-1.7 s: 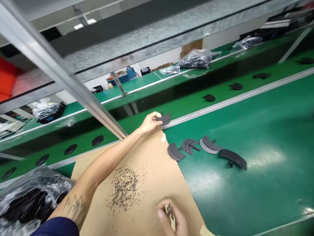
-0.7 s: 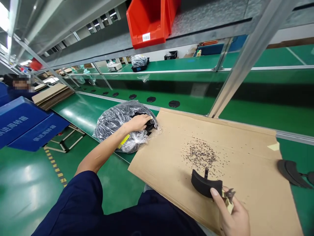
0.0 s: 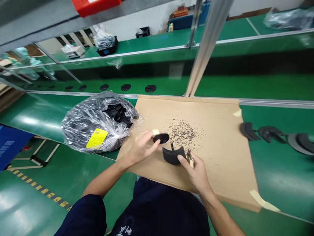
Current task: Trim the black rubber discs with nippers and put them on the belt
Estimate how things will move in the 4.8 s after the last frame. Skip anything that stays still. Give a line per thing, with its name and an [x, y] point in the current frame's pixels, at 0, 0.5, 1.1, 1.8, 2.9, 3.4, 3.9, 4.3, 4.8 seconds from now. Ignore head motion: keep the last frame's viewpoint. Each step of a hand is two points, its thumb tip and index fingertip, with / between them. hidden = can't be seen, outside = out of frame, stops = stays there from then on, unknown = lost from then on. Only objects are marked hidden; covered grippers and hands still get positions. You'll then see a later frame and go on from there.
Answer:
yellow-handled nippers: [190, 158] [190, 160] [192, 160] [190, 160] [191, 165] [191, 166] [196, 176] [195, 177] [197, 170]
black crescent piece with stem: [173, 156] [176, 161] [176, 159] [176, 162] [175, 163] [175, 163] [178, 164] [179, 166] [170, 168]
black oval rubber disc: [161, 138] [175, 149] [169, 146] [174, 152] [174, 156] [175, 157] [174, 162] [174, 164] [169, 161]
left hand: [159, 140]/[161, 133] [173, 155]/[177, 148] [169, 147]/[172, 142] [174, 152]/[179, 142] [172, 156]/[175, 148] [172, 157]/[174, 147] [182, 167]/[185, 158] [181, 169]/[185, 161] [175, 165]/[179, 162]
right hand: [178, 152]/[181, 159] [179, 155]/[182, 162] [180, 155]/[183, 161] [179, 156]/[181, 163] [178, 157]/[183, 164] [178, 158]/[183, 164] [182, 166]/[181, 165] [182, 167]/[180, 165] [192, 159]/[186, 165]

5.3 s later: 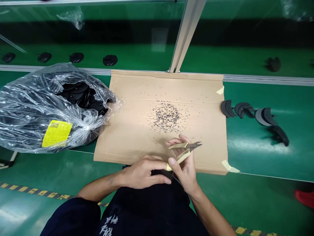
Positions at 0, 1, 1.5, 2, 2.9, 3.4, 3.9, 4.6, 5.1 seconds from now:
yellow-handled nippers: [185, 149] [173, 141] [173, 141] [178, 135] [166, 152] [182, 140] [177, 139] [176, 141] [179, 136]
black crescent piece with stem: [163, 176] [155, 141] [156, 142] [161, 134] [162, 142] [159, 144] [163, 144] [164, 146] [163, 141]
black oval rubber disc: [160, 173] [154, 139] [154, 140] [159, 133] [162, 140] [158, 142] [161, 142] [163, 144] [162, 140]
left hand: [173, 182]/[176, 177] [161, 143]/[163, 135] [162, 143]/[164, 136] [165, 137]/[168, 129] [161, 142]/[166, 135] [159, 142]/[163, 137] [162, 141]/[167, 135] [162, 141]/[169, 136] [164, 141]/[172, 131]
right hand: [171, 154]/[178, 136] [173, 141]/[170, 136] [174, 138]/[171, 140] [182, 134]/[180, 133] [172, 142]/[166, 143] [183, 137]/[180, 134] [178, 136]/[174, 133] [181, 134]/[176, 135] [183, 132]/[179, 133]

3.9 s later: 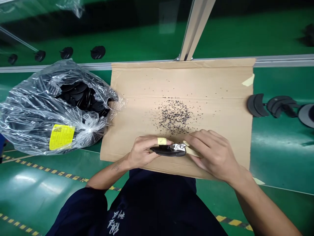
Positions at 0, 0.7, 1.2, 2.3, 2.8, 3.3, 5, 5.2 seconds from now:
yellow-handled nippers: [185, 148] [184, 148] [188, 142] [197, 145] [226, 156] [250, 165] hidden [254, 170]
black crescent piece with stem: [168, 151] [169, 154] [168, 147] [177, 129] [153, 51] [143, 55] [126, 56] [126, 56]
black oval rubber disc: [166, 149] [167, 152] [167, 147] [176, 127] [152, 48] [142, 53] [126, 52] [126, 52]
black crescent piece with stem: [309, 35] [309, 35] [309, 35] [309, 35] [309, 35] [309, 35] hidden [261, 67]
left hand: [167, 149]/[173, 143] [167, 149]/[176, 144] [170, 148]/[179, 138] [180, 129]/[181, 126] [156, 41]/[153, 37] [145, 49]/[142, 44] unknown
right hand: [186, 144]/[182, 140] [191, 140]/[184, 141] [194, 137]/[189, 138] [203, 132]/[193, 132] unknown

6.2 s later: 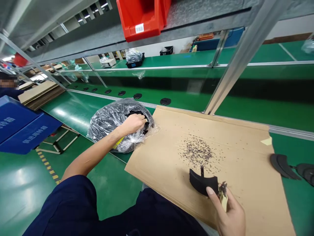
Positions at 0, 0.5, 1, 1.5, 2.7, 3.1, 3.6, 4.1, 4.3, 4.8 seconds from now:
yellow-handled nippers: [223, 196] [206, 178] [208, 182] [205, 183] [205, 198] [207, 202] [206, 204] [209, 203] [208, 203] [209, 200]
black crescent piece with stem: [203, 184] [189, 172] [192, 180] [190, 179] [194, 181] [193, 185] [193, 185] [194, 186] [190, 187] [189, 186]
black oval rubber disc: hidden [174, 151] [189, 167] [187, 169] [187, 179] [186, 183] [187, 183] [186, 183] [182, 185] [182, 187]
left hand: [143, 123]/[143, 125] [166, 153]/[167, 146] [185, 170]/[190, 158] [186, 171]/[189, 160] [191, 182]/[200, 175] [190, 185]/[199, 177] [189, 186]/[197, 180] [192, 189]/[195, 182] [193, 192]/[189, 188] [190, 183]/[190, 185]
right hand: [204, 184]/[205, 183] [194, 172]/[193, 172] [196, 177]/[193, 174] [192, 177]/[193, 179] [199, 188]/[196, 183] [200, 192]/[197, 187] [199, 192]/[196, 189] [198, 191]/[197, 189] [196, 192]/[195, 190] [194, 190]/[196, 185]

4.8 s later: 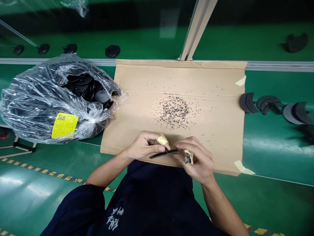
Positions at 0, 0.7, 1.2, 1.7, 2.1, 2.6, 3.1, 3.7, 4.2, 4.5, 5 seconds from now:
yellow-handled nippers: [188, 157] [192, 158] [190, 152] [185, 140] [182, 134] [181, 133] [184, 128] [171, 143] [185, 136] [184, 135] [183, 135]
black crescent piece with stem: [167, 153] [172, 147] [168, 148] [165, 140] [165, 134] [165, 132] [169, 126] [171, 132] [171, 138] [170, 137] [170, 136]
black oval rubber disc: [161, 154] [168, 145] [166, 143] [162, 138] [163, 132] [163, 131] [167, 126] [171, 129] [167, 135] stops
left hand: [168, 150]/[169, 149] [164, 148]/[178, 144] [169, 146]/[172, 137] [166, 143]/[171, 133] [167, 137]/[170, 128] [168, 135]/[171, 126] [169, 129]/[174, 120] [164, 130]/[171, 127] [165, 136]/[172, 131] [167, 135]/[173, 130] [166, 135]/[174, 127]
right hand: [174, 151]/[175, 148] [178, 148]/[181, 150] [179, 146]/[180, 146] [183, 137]/[180, 136] [183, 131]/[182, 134] [185, 129]/[183, 135] [189, 126]/[187, 128] [180, 134]/[175, 139] [188, 129]/[182, 131] [190, 127]/[185, 132] [188, 130]/[182, 134]

